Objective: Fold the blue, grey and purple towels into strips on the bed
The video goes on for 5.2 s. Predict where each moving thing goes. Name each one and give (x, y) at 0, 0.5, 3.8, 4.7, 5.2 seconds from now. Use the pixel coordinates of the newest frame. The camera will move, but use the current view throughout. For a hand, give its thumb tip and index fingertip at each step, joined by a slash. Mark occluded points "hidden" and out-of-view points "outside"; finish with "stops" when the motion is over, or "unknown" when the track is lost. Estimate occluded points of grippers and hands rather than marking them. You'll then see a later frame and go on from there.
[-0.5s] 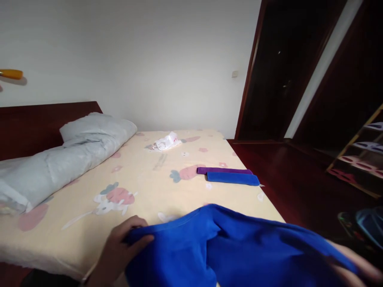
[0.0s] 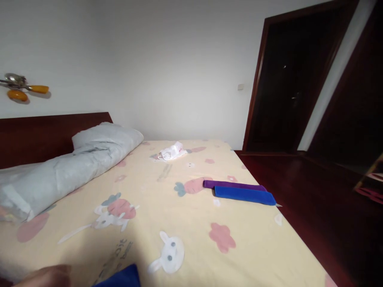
blue towel: (226, 264) (216, 249) (184, 239) (154, 239) (189, 246)

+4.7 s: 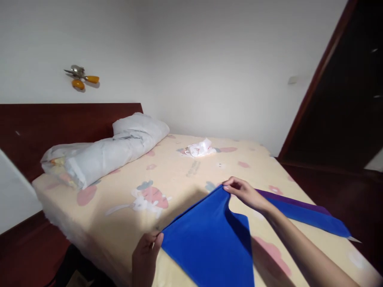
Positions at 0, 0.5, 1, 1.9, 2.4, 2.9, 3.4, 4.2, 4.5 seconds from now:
blue towel: (212, 243) (252, 262) outside (273, 273) (275, 280) stops

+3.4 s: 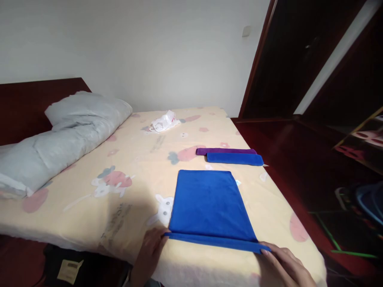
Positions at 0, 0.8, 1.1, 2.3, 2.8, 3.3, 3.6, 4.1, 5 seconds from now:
left hand: (166, 236)/(169, 232) (171, 232)/(171, 233) (168, 233)/(170, 226) (173, 241)/(181, 233) (166, 234)/(177, 229) (169, 244)/(172, 239) (170, 231)/(170, 224) (170, 232)/(171, 227) (178, 243)/(187, 228)
right hand: (264, 253)/(257, 245) (250, 250)/(254, 242) (253, 245)/(256, 236) (246, 255)/(237, 234) (260, 252)/(249, 240) unknown

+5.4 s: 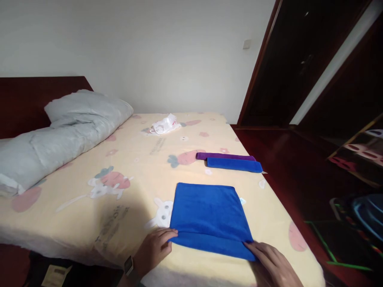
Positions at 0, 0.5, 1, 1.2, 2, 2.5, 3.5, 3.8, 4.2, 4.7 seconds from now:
blue towel: (209, 218) (210, 212) (209, 213) (209, 216) (209, 216) (209, 214) (208, 209) stops
left hand: (167, 240)/(179, 235) (169, 225)/(171, 220) (171, 223)/(171, 218) (171, 220)/(170, 217) (171, 222)/(175, 215) (189, 236)/(198, 220) (174, 216)/(174, 206) (174, 211)/(175, 205) (175, 212)/(179, 210) (186, 222)/(200, 211)
right hand: (254, 260)/(244, 243) (254, 241)/(250, 235) (254, 237)/(250, 234) (250, 233)/(245, 233) (249, 237)/(248, 228) (225, 248)/(219, 227) (248, 226)/(244, 222) (249, 222)/(247, 217) (247, 225)/(246, 221) (233, 231)/(222, 214)

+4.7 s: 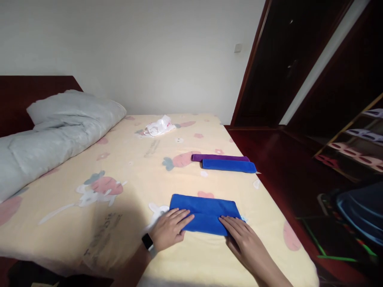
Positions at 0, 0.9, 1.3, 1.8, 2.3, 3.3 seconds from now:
blue towel: (206, 215) (206, 207) (205, 204) (204, 201) (205, 202) (225, 158)
left hand: (182, 229)/(196, 216) (175, 199)/(176, 195) (178, 194)/(178, 190) (181, 208)/(192, 193) (176, 203)/(188, 194) (205, 162)/(210, 154)
right hand: (230, 235)/(219, 219) (237, 209)/(234, 205) (235, 202)/(236, 196) (225, 208)/(216, 194) (231, 208)/(221, 196) (246, 163)/(243, 156)

